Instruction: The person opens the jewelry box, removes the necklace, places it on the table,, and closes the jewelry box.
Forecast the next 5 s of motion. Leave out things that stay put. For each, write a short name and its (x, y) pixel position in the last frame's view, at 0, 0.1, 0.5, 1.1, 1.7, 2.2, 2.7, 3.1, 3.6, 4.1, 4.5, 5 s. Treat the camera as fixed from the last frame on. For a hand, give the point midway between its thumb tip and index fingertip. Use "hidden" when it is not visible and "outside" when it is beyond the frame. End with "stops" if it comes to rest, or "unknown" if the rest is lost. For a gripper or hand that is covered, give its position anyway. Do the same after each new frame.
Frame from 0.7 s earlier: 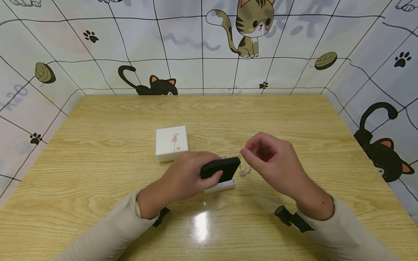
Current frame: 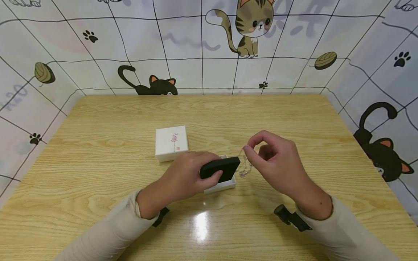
thin silver pendant necklace: (240, 154) (240, 155) (241, 167) (271, 176) (268, 173) (262, 166) (262, 163) (261, 164) (259, 150) stops
left hand: (225, 170) (225, 170) (223, 169) (224, 170) (223, 170) (223, 169) (223, 169) (222, 168) (222, 168) (221, 162) (227, 162) (227, 167)
right hand: (248, 150) (248, 150) (251, 155) (283, 166) (278, 157) (267, 146) (263, 144) (264, 146) (247, 156) (239, 174) (241, 168) (240, 166)

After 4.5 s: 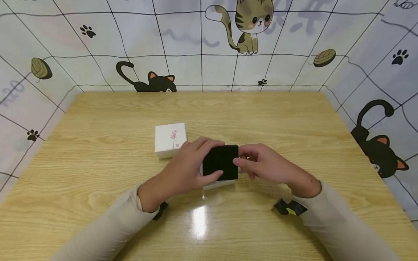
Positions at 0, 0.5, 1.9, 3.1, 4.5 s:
black foam insert: (221, 162) (222, 163) (217, 167) (216, 169) (216, 172)
left hand: (226, 159) (226, 164) (221, 167) (220, 171) (217, 170)
right hand: (240, 165) (240, 163) (239, 172) (236, 163) (230, 171)

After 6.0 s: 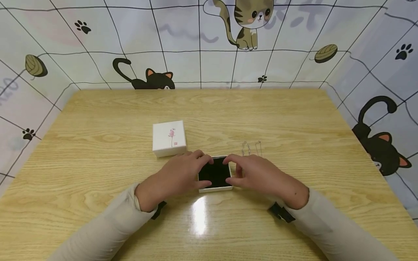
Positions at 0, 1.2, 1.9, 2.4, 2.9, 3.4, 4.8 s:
left hand: (213, 175) (214, 176) (214, 176) (216, 176) (200, 146) (186, 138) (182, 139)
right hand: (228, 174) (226, 179) (228, 189) stops

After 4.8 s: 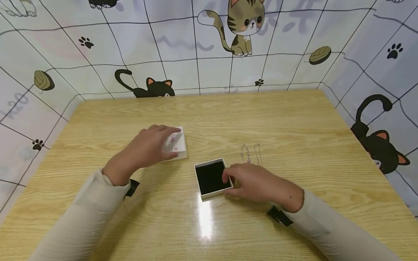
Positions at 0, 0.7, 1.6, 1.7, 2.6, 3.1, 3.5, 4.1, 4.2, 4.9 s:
black foam insert: (212, 178) (212, 178) (212, 177) (212, 177) (222, 179) hidden hidden hidden hidden hidden
white jewelry box base: (213, 181) (214, 180) (212, 179) (212, 179) (215, 190) (221, 195) hidden hidden hidden hidden
white box lid with pink flower: (172, 142) (173, 142) (173, 140) (175, 142) (205, 170) (212, 176) (212, 177) stops
left hand: (181, 144) (181, 142) (183, 140) (185, 142) (215, 172) (225, 178) (225, 179) (226, 182) stops
right hand: (228, 190) (228, 190) (227, 189) (228, 187) (226, 178) (226, 178) (227, 180) stops

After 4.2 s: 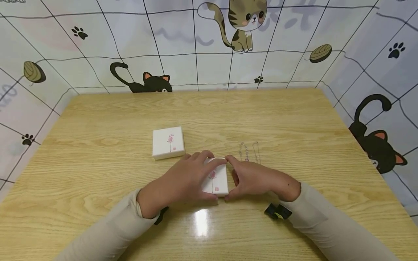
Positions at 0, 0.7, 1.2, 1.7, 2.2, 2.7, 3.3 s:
white box lid with pink flower: (213, 178) (212, 179) (212, 180) (211, 180) (211, 179) (205, 168) (210, 143)
left hand: (225, 181) (225, 184) (223, 185) (222, 185) (218, 185) (211, 174) (217, 150)
right hand: (226, 181) (228, 180) (227, 179) (227, 179) (228, 180) (233, 185) (235, 188)

